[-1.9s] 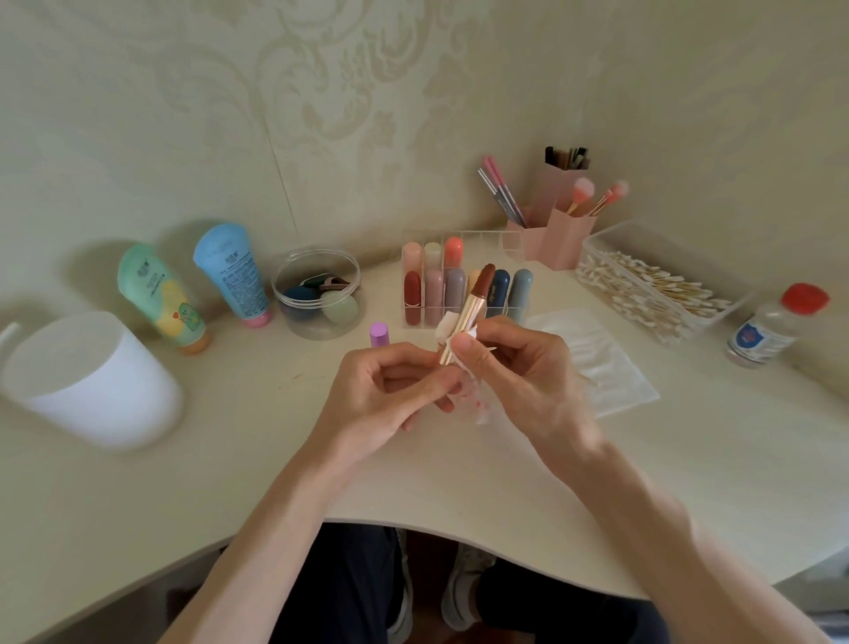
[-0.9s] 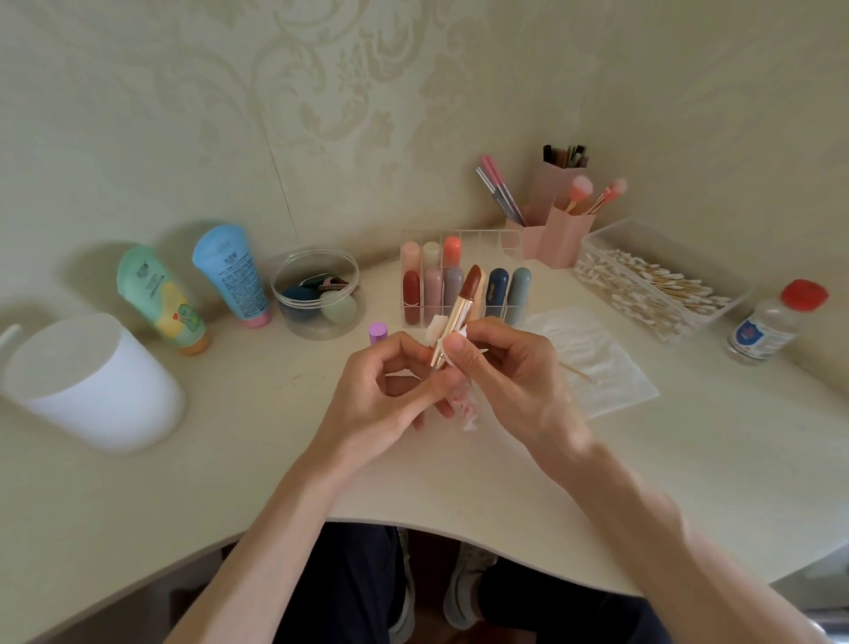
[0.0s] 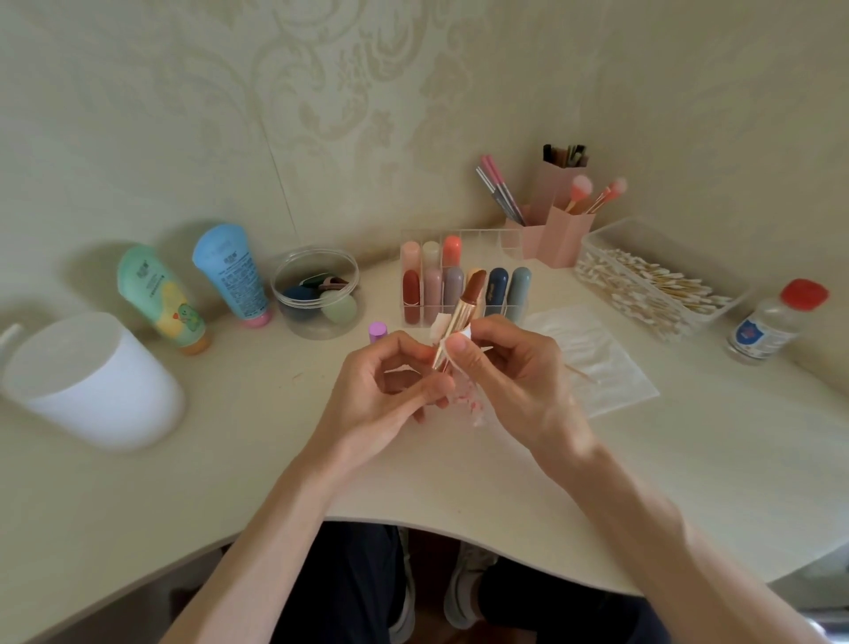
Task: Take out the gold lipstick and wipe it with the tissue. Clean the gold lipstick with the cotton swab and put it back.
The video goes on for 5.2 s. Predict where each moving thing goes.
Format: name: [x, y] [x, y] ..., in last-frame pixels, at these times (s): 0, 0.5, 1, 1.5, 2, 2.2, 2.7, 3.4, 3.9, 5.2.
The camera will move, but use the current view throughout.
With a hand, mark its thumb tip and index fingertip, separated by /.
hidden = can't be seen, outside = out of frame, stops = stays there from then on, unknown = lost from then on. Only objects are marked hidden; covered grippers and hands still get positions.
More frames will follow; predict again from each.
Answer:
gold lipstick: [452, 331] [449, 330] [443, 324] [466, 316] [466, 301] stops
purple lipstick cap: [378, 333] [378, 333] [378, 333] [378, 333] [378, 333] [378, 333] [388, 339] [402, 347] [398, 350] [405, 350]
stained white tissue: [467, 388] [472, 382] [500, 360] [516, 367] [507, 368] [504, 369] [497, 377] [458, 387] [433, 398] [423, 375]
left hand: [450, 368]/[441, 367] [450, 368]/[438, 369] [448, 357]/[443, 342] [470, 345]/[467, 330] [471, 339]/[460, 305] [474, 337]/[461, 302] [414, 345]/[411, 310] [399, 350]/[396, 339] [392, 350]/[394, 343] [402, 357]/[409, 345]
right hand: [457, 335]/[450, 353] [458, 341]/[455, 356] [496, 319]/[494, 327] [513, 323]/[511, 342] [501, 329]/[499, 341] [500, 327]/[494, 342] [488, 332]/[479, 347] [458, 351]/[448, 360] [430, 376]/[433, 346] [430, 366]/[425, 346]

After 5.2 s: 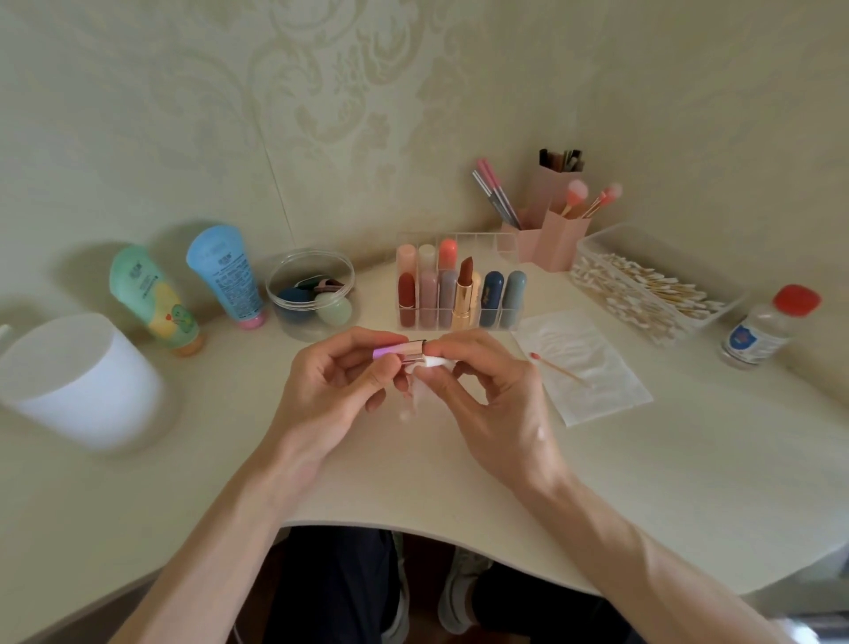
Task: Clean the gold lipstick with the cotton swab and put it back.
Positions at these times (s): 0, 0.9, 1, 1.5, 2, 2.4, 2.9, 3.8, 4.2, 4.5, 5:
purple lipstick cap: [399, 353] [401, 354] [407, 356] [407, 354] [408, 353] [404, 356] [411, 357] [385, 336] [407, 347] [408, 349] [411, 355]
stained white tissue: [418, 378] [433, 407] [436, 407] [439, 406] [440, 406] [442, 410] [443, 409] [439, 405] [438, 424] stops
pink-tipped cotton swab: [558, 369] [558, 369] [558, 369] [558, 369] [558, 369] [558, 369] [558, 369] [558, 369] [558, 369] [554, 361] [480, 352]
left hand: [397, 360]/[404, 348] [407, 365]/[404, 340] [401, 347]/[414, 336] [394, 343]/[406, 334] [394, 341]/[414, 351] [391, 342]/[415, 364] [398, 357]/[411, 356] [387, 355]/[382, 341] [402, 359]/[405, 345] [406, 362]/[409, 346] [406, 364]/[417, 346]
right hand: [424, 370]/[419, 350] [430, 364]/[418, 360] [428, 367]/[419, 354] [428, 369]/[421, 356] [429, 367]/[426, 355] [427, 369]/[422, 358] [429, 371]/[424, 362] [441, 364]/[435, 352] [545, 354]/[548, 341] [559, 353]/[555, 351] [474, 351]/[468, 346]

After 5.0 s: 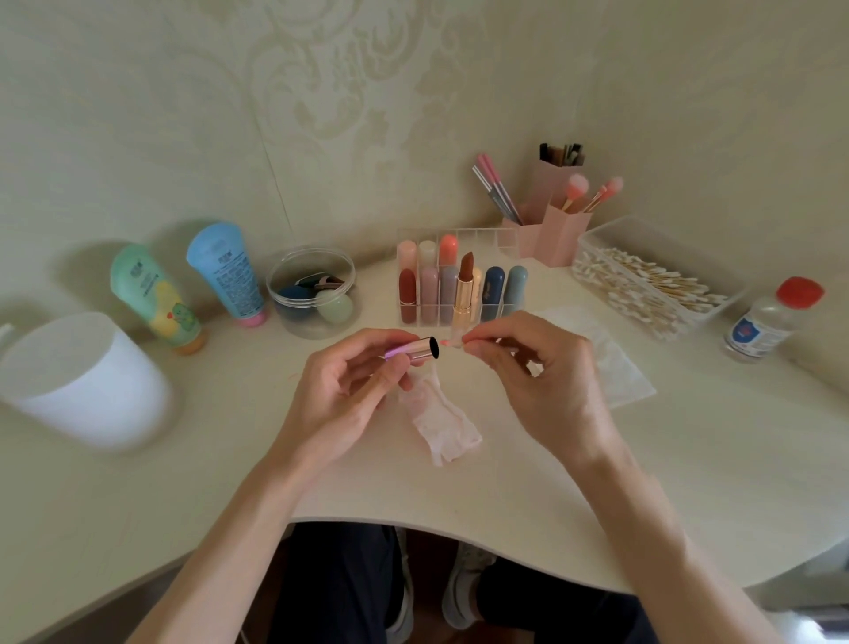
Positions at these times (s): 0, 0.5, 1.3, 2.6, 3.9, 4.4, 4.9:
purple lipstick cap: [413, 351] [410, 351] [401, 354] [402, 357] [409, 346] [436, 331] [422, 328]
pink-tipped cotton swab: [480, 344] [484, 352] [468, 361] [467, 367] [507, 346] [568, 346] [563, 346]
left hand: [408, 359]/[418, 341] [403, 359]/[413, 342] [395, 358]/[404, 345] [397, 363]/[404, 346] [405, 367]/[403, 344] [434, 346]/[452, 322] [437, 350]/[431, 329]
right hand: [475, 346]/[469, 342] [472, 350]/[464, 343] [453, 359]/[446, 361] [463, 356]/[454, 362] [503, 350]/[497, 349] [566, 342]/[559, 334] [561, 338]/[559, 330]

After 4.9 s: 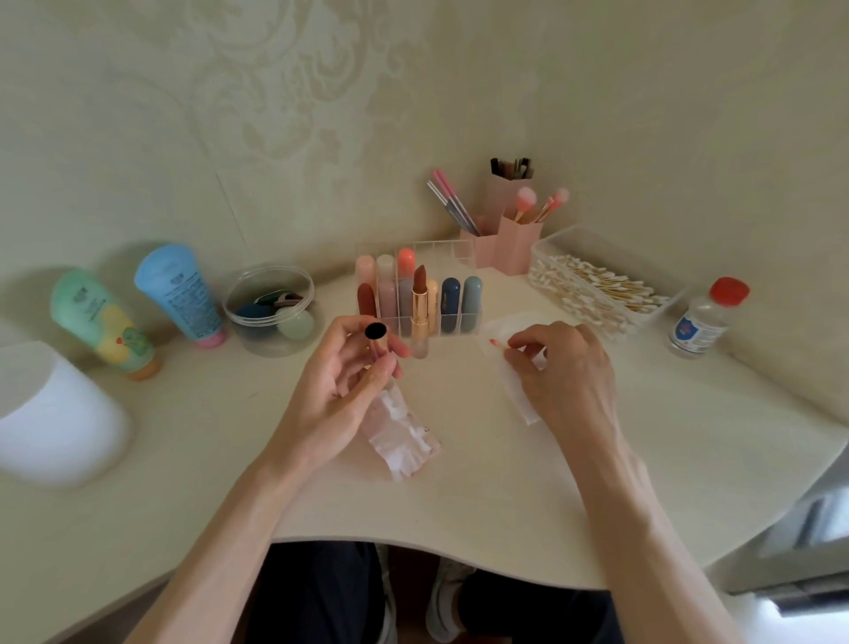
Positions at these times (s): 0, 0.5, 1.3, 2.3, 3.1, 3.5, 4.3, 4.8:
gold lipstick: [421, 312] [421, 312] [421, 312] [421, 312] [359, 322] [365, 330] [392, 334] [390, 336]
purple lipstick cap: [378, 341] [365, 338] [334, 344] [340, 355] [331, 342] stops
pink-tipped cotton swab: [515, 352] [511, 353] [511, 353] [511, 353] [511, 353] [513, 353] [414, 350] [416, 352]
left hand: [394, 362]/[388, 342] [386, 352]/[382, 339] [359, 347]/[368, 343] [349, 361]/[328, 324] [377, 355]/[375, 341] [378, 356]/[375, 345] [390, 363]/[407, 361] [390, 369]/[409, 361]
right hand: [518, 344]/[517, 337] [507, 343]/[515, 335] [465, 348]/[470, 329] [425, 355]/[443, 332] [380, 364]/[377, 343] [511, 350]/[518, 344] [417, 354]/[412, 348] [418, 353]/[405, 352]

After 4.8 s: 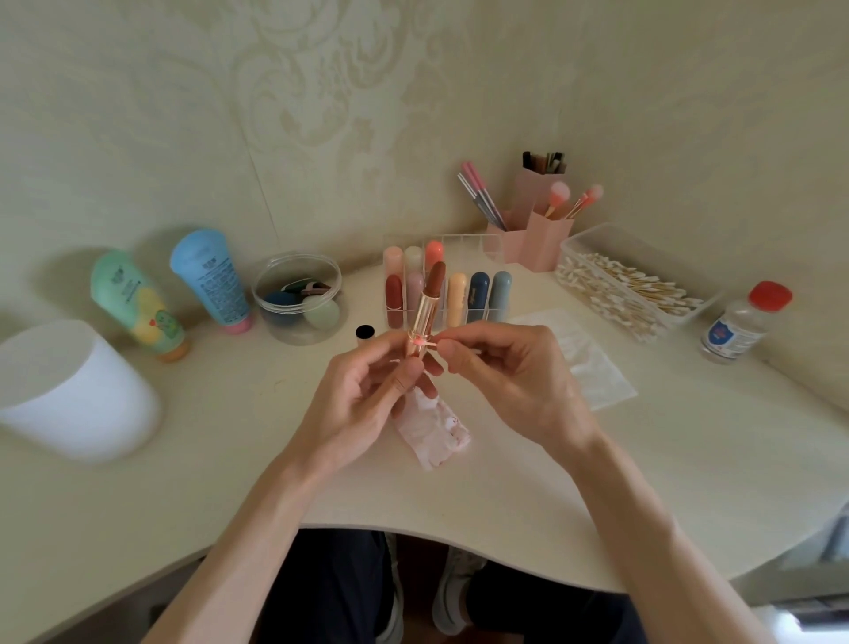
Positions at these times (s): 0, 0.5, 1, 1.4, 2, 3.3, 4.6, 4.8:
pink-tipped cotton swab: [448, 345] [439, 348] [445, 347] [444, 346] [440, 352] [443, 350] [557, 345] [555, 349]
left hand: [419, 361]/[438, 354] [418, 354]/[417, 347] [417, 350]/[431, 351] [405, 347]/[424, 354] [401, 344]/[423, 359] [406, 348]/[416, 361] [421, 362]/[425, 357] [437, 346]/[446, 349]
right hand: [448, 346]/[435, 345] [442, 349]/[428, 342] [442, 349]/[430, 339] [442, 348]/[429, 341] [441, 351]/[429, 344] [442, 351]/[430, 344] [558, 341]/[554, 338] [552, 343]/[557, 331]

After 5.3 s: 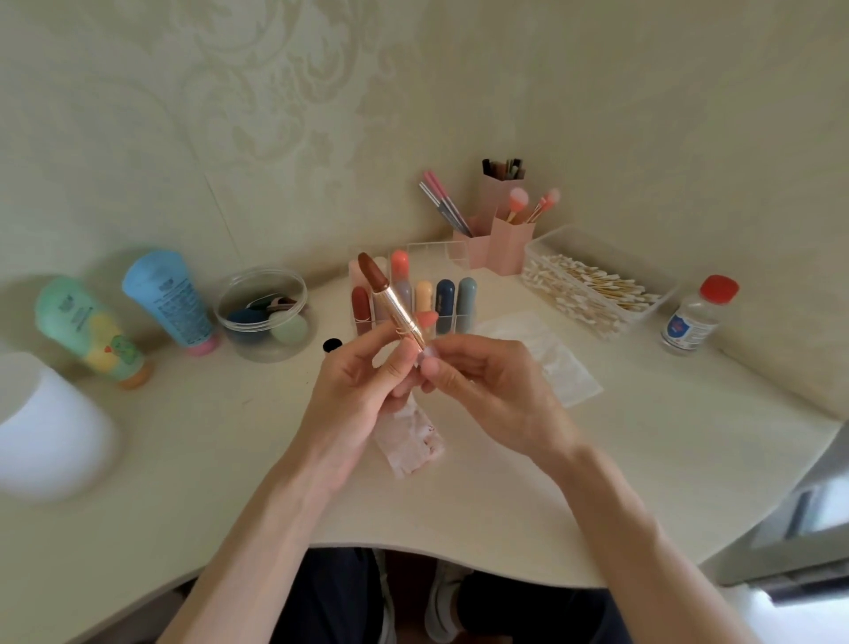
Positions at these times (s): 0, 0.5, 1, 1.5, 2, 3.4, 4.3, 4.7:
gold lipstick: [405, 323] [382, 353] [385, 362] [411, 338] [425, 339] [431, 336] [430, 245] [422, 260]
purple lipstick cap: [332, 347] [332, 347] [332, 347] [332, 347] [333, 358] [404, 309] [444, 209] [434, 228]
left hand: [417, 341]/[434, 320] [361, 346]/[373, 327] [365, 343]/[355, 360] [341, 336]/[332, 326] [352, 366]/[336, 350] [395, 328]/[377, 277] [438, 228]/[439, 188] [430, 245]/[428, 212]
right hand: [428, 363]/[415, 356] [415, 382]/[402, 381] [413, 378]/[405, 377] [429, 363]/[436, 341] [443, 360]/[449, 342] [441, 357]/[443, 339] [472, 341]/[476, 307] [475, 344]/[472, 314]

